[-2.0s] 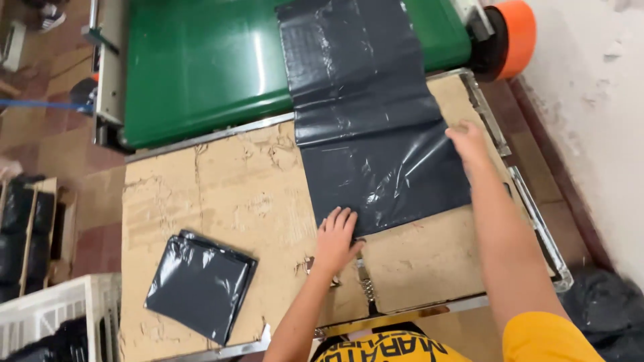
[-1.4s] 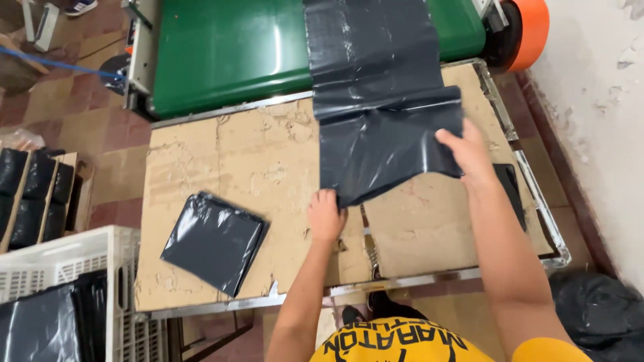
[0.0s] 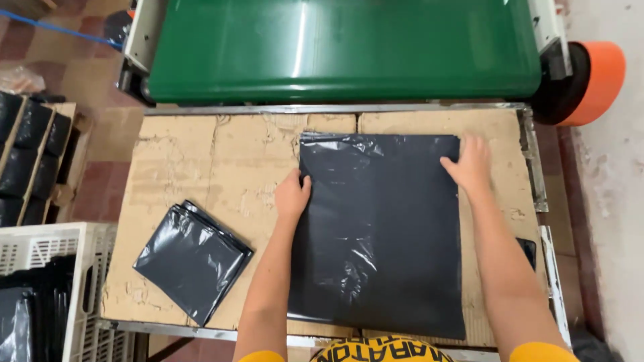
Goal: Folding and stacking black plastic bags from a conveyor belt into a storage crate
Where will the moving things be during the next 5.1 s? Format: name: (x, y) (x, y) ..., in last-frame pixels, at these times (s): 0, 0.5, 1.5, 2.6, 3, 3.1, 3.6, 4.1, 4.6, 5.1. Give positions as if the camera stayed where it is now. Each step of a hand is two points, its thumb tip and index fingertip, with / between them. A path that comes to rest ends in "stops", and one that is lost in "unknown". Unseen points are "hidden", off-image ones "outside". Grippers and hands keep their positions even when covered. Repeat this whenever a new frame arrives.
black plastic bag bundle: (379, 233) (380, 232) (380, 274) (390, 281) (218, 240) (229, 233) (212, 245) outside (20, 306) outside
left hand: (307, 178)/(300, 176) (323, 182)/(354, 193) (326, 346)/(322, 335) (336, 289)/(324, 280) (159, 225)/(148, 226) (167, 219)/(158, 218) (137, 254)/(138, 242) outside outside (149, 213)/(147, 203)
right hand: (443, 160)/(465, 135) (441, 168)/(443, 159) (338, 341)/(340, 304) (418, 286)/(423, 276) (247, 234)/(245, 223) (258, 222)/(260, 215) (223, 240)/(230, 218) (11, 296)/(21, 265) (63, 279)/(64, 253) (317, 186)/(321, 181)

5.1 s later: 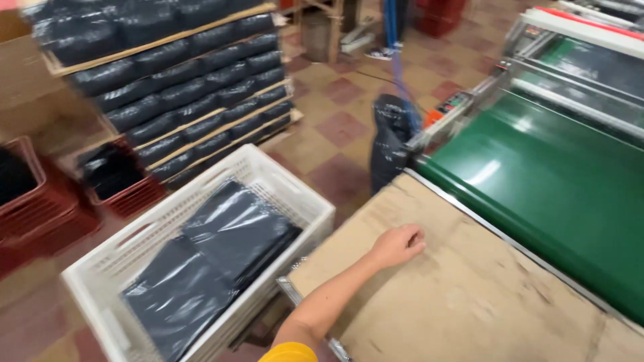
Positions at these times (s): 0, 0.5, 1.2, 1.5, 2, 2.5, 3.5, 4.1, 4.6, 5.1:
black plastic bag bundle: hidden (642, 93) (642, 93) (538, 178) (475, 251) (429, 282) (434, 334) (456, 276) (466, 265) (462, 263)
left hand: (424, 246)/(421, 236) (477, 258)/(476, 261) (487, 216)/(487, 221) (476, 207)/(458, 215) (407, 335)/(407, 355) (343, 283)/(333, 279) (278, 337)/(282, 336) (415, 173)/(426, 193) (438, 230)/(440, 215) (464, 257)/(459, 253)
right hand: (537, 336)/(536, 333) outside outside/(621, 326) (643, 345)/(633, 353) outside outside outside (562, 290)/(578, 308) (530, 255)/(551, 266) (530, 242)/(549, 249)

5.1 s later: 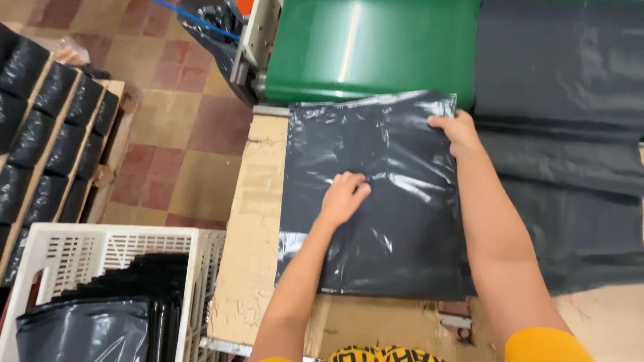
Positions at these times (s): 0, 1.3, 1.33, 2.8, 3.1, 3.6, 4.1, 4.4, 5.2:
black plastic bag bundle: (372, 196) (361, 295) (365, 297) (304, 275) stops
black plastic bag bundle: (563, 146) (563, 146) (563, 146) (494, 177) (491, 213) (523, 219) (511, 302) (466, 249) (459, 258)
left hand: (370, 187)/(365, 181) outside/(321, 358) (333, 350)/(326, 342) (425, 257)/(416, 254) (412, 322)/(403, 312) outside outside (471, 180)/(450, 176) (503, 224)/(507, 237)
right hand: (423, 121)/(443, 112) outside/(337, 348) outside/(347, 348) outside outside outside outside outside (605, 208)/(612, 200)

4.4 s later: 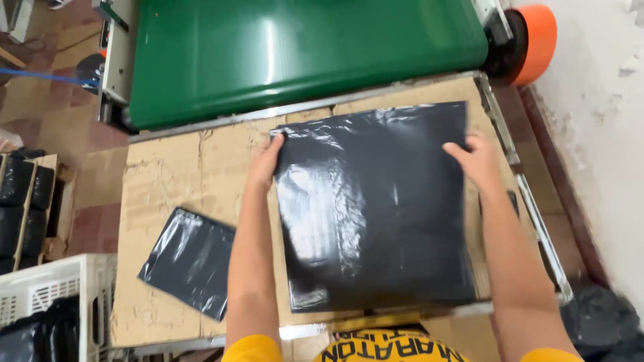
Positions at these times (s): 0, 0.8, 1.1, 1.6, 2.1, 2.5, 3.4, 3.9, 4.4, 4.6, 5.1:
black plastic bag bundle: (374, 206) (380, 192) (373, 229) (364, 249) (386, 269) (408, 261) (245, 252) (210, 259) outside outside outside
left hand: (280, 134)/(279, 138) (326, 162)/(351, 175) (289, 198)/(313, 199) (315, 290)/(300, 260) (373, 296)/(366, 290) (377, 228)/(362, 232) (189, 254)/(179, 239) (180, 231)/(178, 226) outside outside outside
right hand: (449, 144)/(458, 147) (416, 129)/(417, 120) (445, 238)/(441, 243) (450, 285)/(438, 275) (361, 323)/(360, 306) (434, 306)/(421, 293) (317, 242)/(325, 225) (248, 254)/(261, 226) outside outside outside

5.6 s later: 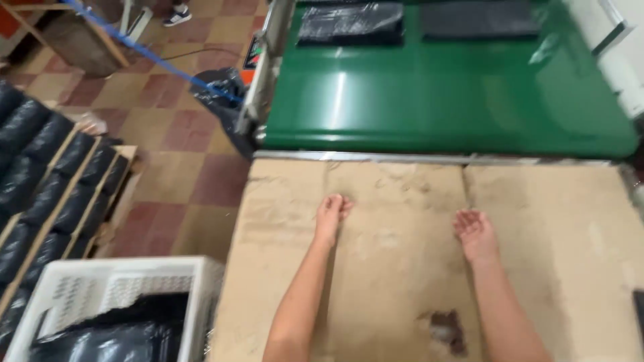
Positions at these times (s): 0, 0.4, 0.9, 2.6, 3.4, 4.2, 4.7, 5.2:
black plastic bag bundle: (350, 23) (350, 23) (365, 146) (373, 345) (377, 239) (369, 278) (368, 299) (378, 342)
black plastic bag bundle: (478, 19) (478, 19) (526, 153) (527, 195) stops
left hand: (341, 195)/(343, 196) (346, 144)/(350, 150) (346, 222)/(347, 219) (249, 361)/(257, 354) (308, 204)/(299, 201) (292, 224)/(322, 231) (318, 340)/(308, 315) (348, 314)/(353, 331)
right hand: (481, 212)/(472, 211) (502, 153)/(478, 158) (514, 262)/(478, 257) outside (412, 179)/(416, 149) (440, 279)/(438, 278) (410, 356)/(399, 318) outside

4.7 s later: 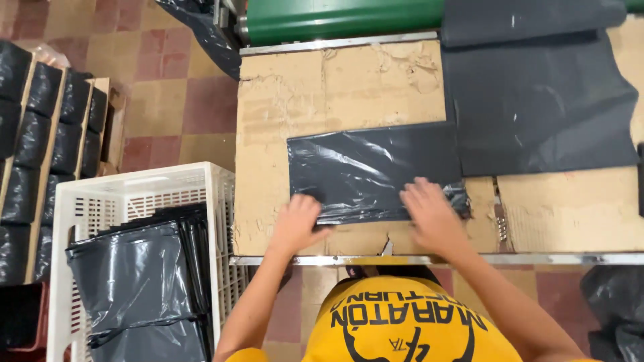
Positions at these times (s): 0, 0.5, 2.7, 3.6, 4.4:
black plastic bag bundle: (374, 173) (383, 205) (339, 186) stops
black plastic bag bundle: (538, 85) (538, 85) (524, 181) (481, 148) (487, 180)
left hand: (328, 223)/(316, 204) (354, 194)/(360, 210) (478, 148)/(497, 142) (479, 107)/(468, 106) (427, 148)/(409, 142)
right hand: (413, 228)/(403, 196) (388, 255)/(381, 250) outside (544, 59)/(542, 41) (600, 210)/(581, 201)

